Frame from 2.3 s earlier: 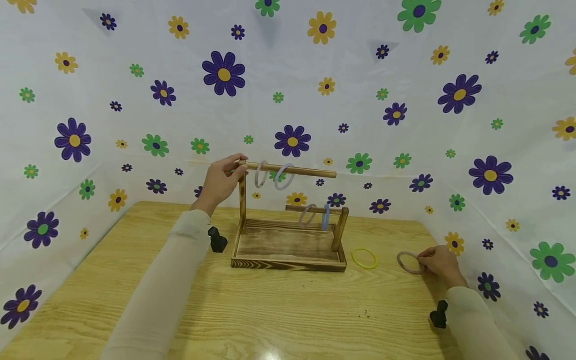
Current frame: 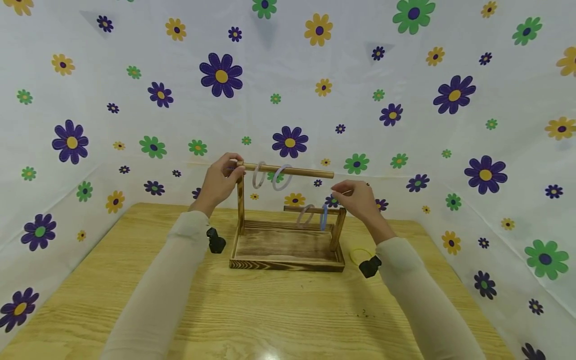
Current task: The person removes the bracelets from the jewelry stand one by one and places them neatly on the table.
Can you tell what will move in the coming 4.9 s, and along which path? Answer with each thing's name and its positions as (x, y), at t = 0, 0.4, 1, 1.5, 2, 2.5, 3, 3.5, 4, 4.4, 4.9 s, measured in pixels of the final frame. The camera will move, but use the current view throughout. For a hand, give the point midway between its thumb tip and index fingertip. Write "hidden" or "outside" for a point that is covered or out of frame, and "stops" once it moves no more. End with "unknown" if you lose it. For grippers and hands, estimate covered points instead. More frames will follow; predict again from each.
right hand: (333, 192) (323, 190) (311, 188) (301, 188) (292, 186) (283, 185) (278, 185) (277, 186) (283, 188) (285, 187) (289, 186)

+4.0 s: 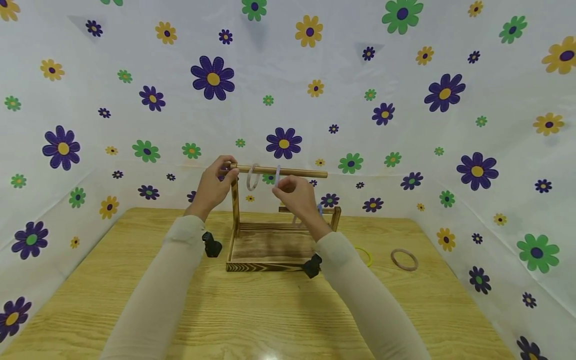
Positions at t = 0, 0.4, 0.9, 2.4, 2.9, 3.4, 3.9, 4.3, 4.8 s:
pale lavender bracelet: (277, 178) (278, 178) (280, 179) (287, 181) (290, 180) (294, 180) (297, 181) (299, 180) (304, 181)
right hand: (277, 189) (280, 188) (284, 187) (294, 184) (298, 183) (302, 183) (305, 184) (307, 184) (311, 184)

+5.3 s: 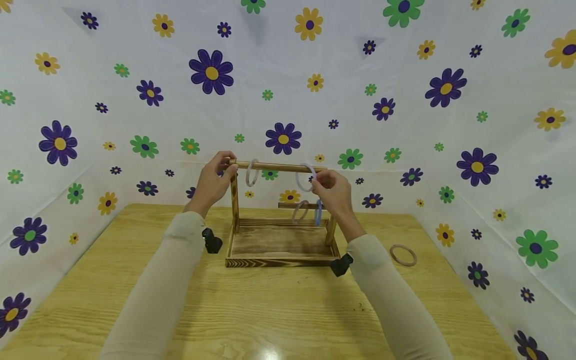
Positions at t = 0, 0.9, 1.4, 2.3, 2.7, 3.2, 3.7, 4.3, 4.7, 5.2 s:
pale lavender bracelet: (306, 177) (311, 178) (313, 177) (318, 177) (320, 179) (323, 179) (325, 178) (328, 177) (333, 178) (338, 179)
right hand: (314, 180) (320, 180) (322, 180) (326, 180) (328, 180) (331, 180) (333, 180) (336, 179) (341, 179) (345, 181)

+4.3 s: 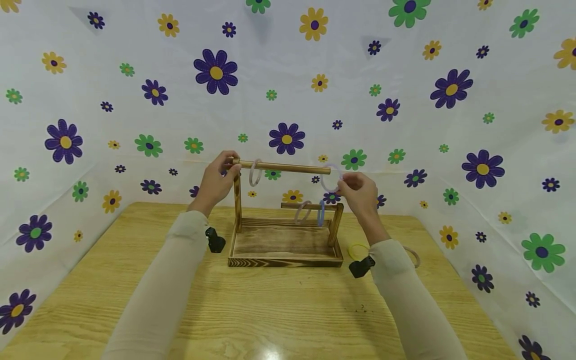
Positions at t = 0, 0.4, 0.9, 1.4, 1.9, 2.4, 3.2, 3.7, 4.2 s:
pale lavender bracelet: (331, 178) (336, 178) (341, 180) (348, 183) (355, 189) (361, 198) (367, 210) (370, 223) (374, 233)
right hand: (339, 180) (344, 180) (349, 182) (356, 184) (365, 187) (371, 194) (378, 208) (381, 217) (385, 227)

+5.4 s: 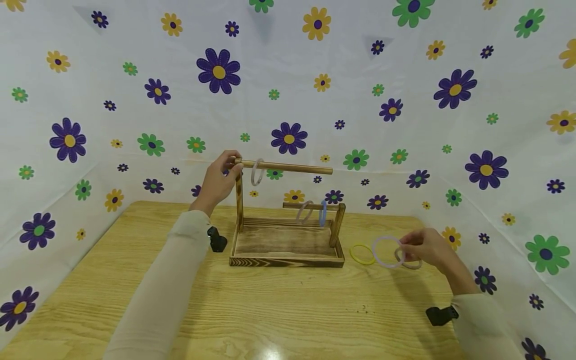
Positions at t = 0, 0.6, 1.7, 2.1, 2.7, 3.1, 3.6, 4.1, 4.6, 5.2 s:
pale lavender bracelet: (388, 252) (388, 260) (388, 271) (387, 271) (388, 273) (389, 274) (391, 276) (393, 279) (396, 281) (397, 282)
right hand: (398, 245) (396, 253) (397, 262) (396, 263) (396, 264) (396, 265) (396, 266) (397, 267) (400, 269) (402, 271)

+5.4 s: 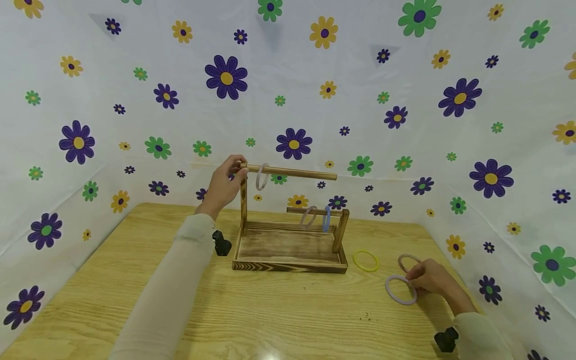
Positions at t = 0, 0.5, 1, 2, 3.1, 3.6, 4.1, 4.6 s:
right hand: (406, 279) (406, 279) (406, 280) (398, 262) (342, 199) (314, 193) (291, 190) (276, 189)

